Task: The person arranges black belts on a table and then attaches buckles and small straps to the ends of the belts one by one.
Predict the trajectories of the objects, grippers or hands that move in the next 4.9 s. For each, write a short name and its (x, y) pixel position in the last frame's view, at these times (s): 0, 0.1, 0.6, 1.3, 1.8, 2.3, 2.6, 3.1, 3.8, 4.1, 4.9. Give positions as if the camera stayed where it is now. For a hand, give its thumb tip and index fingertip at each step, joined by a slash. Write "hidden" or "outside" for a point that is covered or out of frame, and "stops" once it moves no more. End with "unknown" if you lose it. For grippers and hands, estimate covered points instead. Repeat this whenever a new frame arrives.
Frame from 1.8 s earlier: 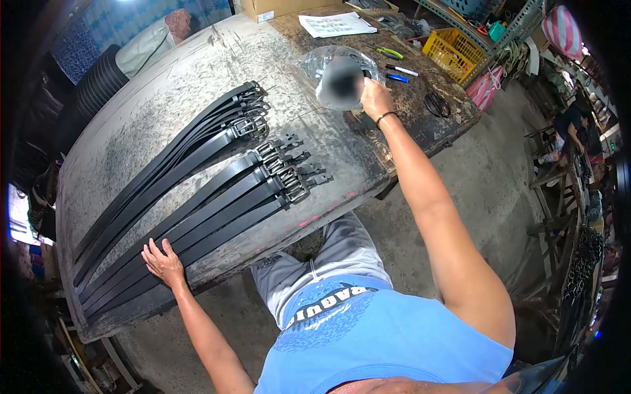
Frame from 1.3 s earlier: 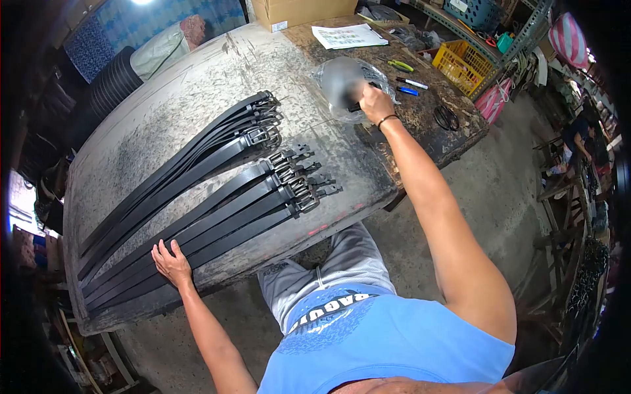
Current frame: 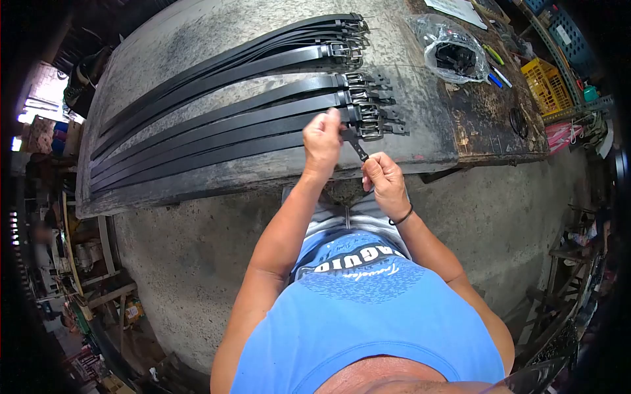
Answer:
black plastic belt hanger tab: (355, 145) (357, 146) (357, 169) (391, 162) (396, 156) (386, 152) (390, 147) (383, 155) (389, 156) hidden hidden
left hand: (335, 112)/(339, 125) (292, 96)/(302, 107) (352, 124)/(361, 150) (380, 170)/(371, 191) (357, 170)/(359, 185) (383, 159)/(382, 170) (376, 157)/(376, 165) (371, 165)/(369, 174) (375, 167)/(373, 177) (389, 156)/(389, 172) (362, 180)/(359, 187)
right hand: (369, 160)/(364, 170) (374, 165)/(368, 174) (358, 176)/(351, 174) (402, 137)/(402, 155) (422, 124)/(421, 143) (423, 129)/(412, 137) (382, 154)/(384, 158) (434, 124)/(429, 132) (424, 128)/(408, 134) (391, 149)/(388, 159) (501, 124)/(499, 120)

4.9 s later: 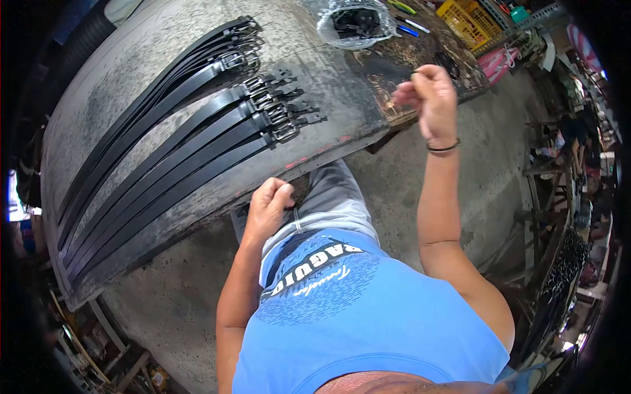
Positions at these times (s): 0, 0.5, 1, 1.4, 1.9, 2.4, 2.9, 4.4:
black plastic belt hanger tab: hidden (426, 137) (371, 88) (328, 91) (323, 95) (296, 141) (329, 176) (304, 133)
black belt with metal buckle: (133, 133) (133, 133) (133, 133) (111, 150) (111, 153) (148, 176) (181, 196) (147, 175)
left hand: (288, 186)/(289, 193) (311, 171)/(307, 162) (317, 136)/(301, 134) (227, 77)/(206, 63) (215, 81)/(203, 70) (269, 164)/(285, 145) (304, 188)/(313, 189) (287, 151)/(284, 136)
right hand: (417, 74)/(415, 71) (443, 138)/(441, 130) (383, 99)/(379, 97) (343, 100)/(340, 103) (343, 101)/(339, 100) (313, 138)/(307, 141) (340, 168)/(329, 172) (316, 122)/(313, 126)

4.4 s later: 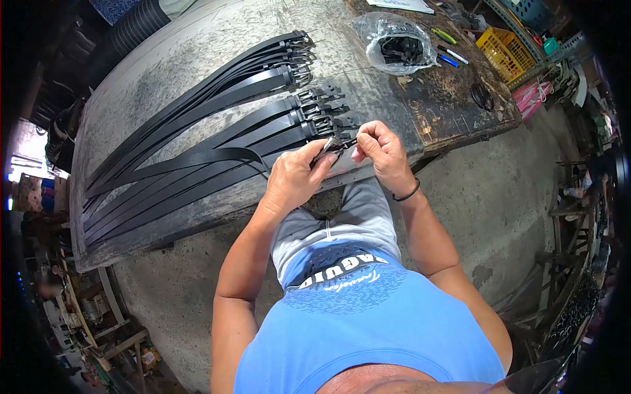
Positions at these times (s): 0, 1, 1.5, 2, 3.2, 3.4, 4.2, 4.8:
black plastic belt hanger tab: (348, 144) (347, 150) (349, 152) (351, 160) (369, 135) (372, 126) (365, 132) (463, 94)
black belt with metal buckle: (197, 158) (204, 154) (203, 154) (198, 154) (210, 155) (208, 169) (198, 177) (206, 190)
left hand: (331, 158)/(331, 144) (342, 180)/(337, 173) (345, 166)/(337, 162) (346, 176)/(338, 174) (344, 175)/(331, 140) (341, 158)/(330, 128) (354, 163)/(336, 127) (277, 175)/(261, 152)
right hand: (360, 136)/(357, 139) (367, 141)/(353, 150) (354, 146)/(351, 151) (355, 154)/(356, 162) (386, 126)/(380, 131) (391, 123)/(384, 126) (360, 138)/(360, 138) (470, 90)/(467, 94)

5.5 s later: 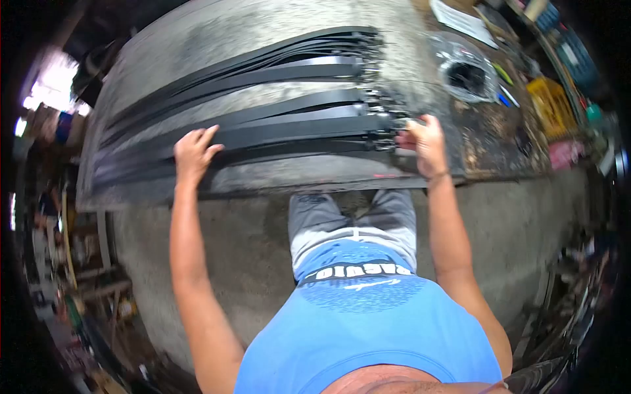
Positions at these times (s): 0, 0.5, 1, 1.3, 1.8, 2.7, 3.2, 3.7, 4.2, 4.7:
left hand: (221, 147)/(216, 126) (217, 137)/(208, 119) (355, 97)/(351, 85) stops
right hand: (409, 121)/(416, 116) (397, 119)/(400, 128) (388, 86)/(385, 83) (388, 90)/(381, 85) (379, 93)/(375, 90) (374, 87)/(377, 86) (394, 78)/(390, 85) (379, 83)/(380, 89) (392, 89)/(392, 91) (391, 84)/(390, 85)

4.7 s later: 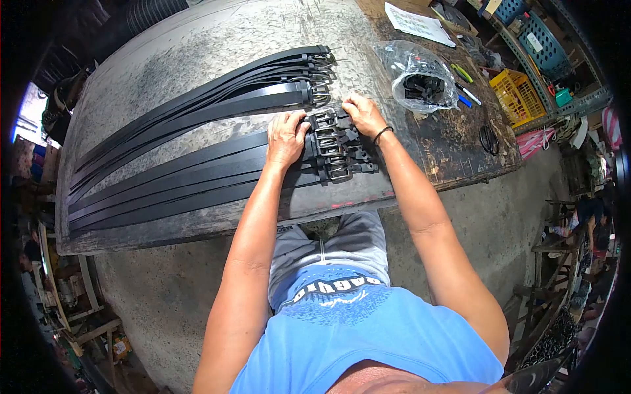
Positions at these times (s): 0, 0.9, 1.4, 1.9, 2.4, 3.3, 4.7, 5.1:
black plastic belt hanger tab: hidden hidden (426, 86) (402, 159) (394, 175) (379, 203) (379, 206) (365, 193)
left hand: (307, 126)/(303, 115) (306, 122)/(302, 114) (306, 122)/(301, 115) (318, 128)/(316, 116) (368, 200)/(374, 194) (364, 210)/(365, 216) (368, 212)/(373, 219) (359, 205)/(357, 213)
right hand: (344, 107)/(343, 106) (411, 93)/(412, 90) (437, 83)/(438, 85) (431, 147)/(430, 152) (366, 186)/(384, 154) (394, 181)/(393, 187) (394, 193)/(384, 192) (375, 195)/(371, 186)

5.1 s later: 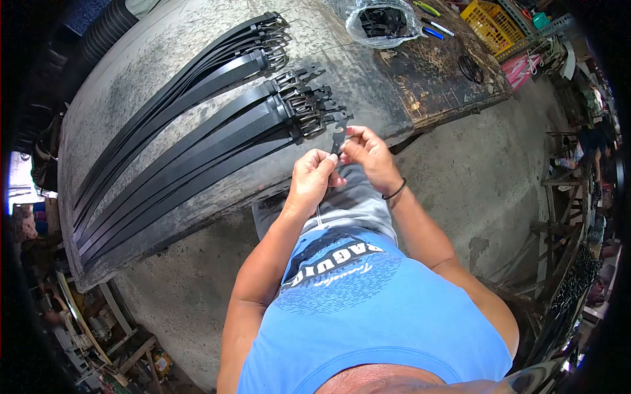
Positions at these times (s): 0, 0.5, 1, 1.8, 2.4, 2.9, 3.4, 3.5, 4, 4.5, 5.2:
black plastic belt hanger tab: (338, 141) (347, 152) (351, 151) (364, 130) (384, 105) (376, 83) (382, 97) (379, 97) (382, 99) (287, 132) (291, 153)
black belt with metal buckle: (161, 115) (161, 115) (161, 115) (161, 115) (161, 115) (161, 115) (155, 116) (149, 117) (125, 136) (125, 205) (145, 209)
left hand: (334, 155)/(334, 163) (344, 169)/(342, 175) (347, 169)/(345, 176) (337, 177)/(337, 191) (339, 165)/(338, 172) (324, 148)/(316, 146) (251, 72)/(240, 68) (260, 68)/(246, 61) (236, 67)/(220, 56) (244, 169)/(245, 145) (297, 168)/(299, 160)
right hand: (349, 141)/(344, 132) (378, 97)/(369, 108) (371, 112)/(364, 123) (382, 102)/(382, 106) (408, 94)/(406, 97) (395, 90)/(396, 91) (390, 92)/(389, 87) (389, 92)/(388, 86) (390, 91)/(391, 87) (308, 123)/(306, 117) (293, 156)/(287, 144)

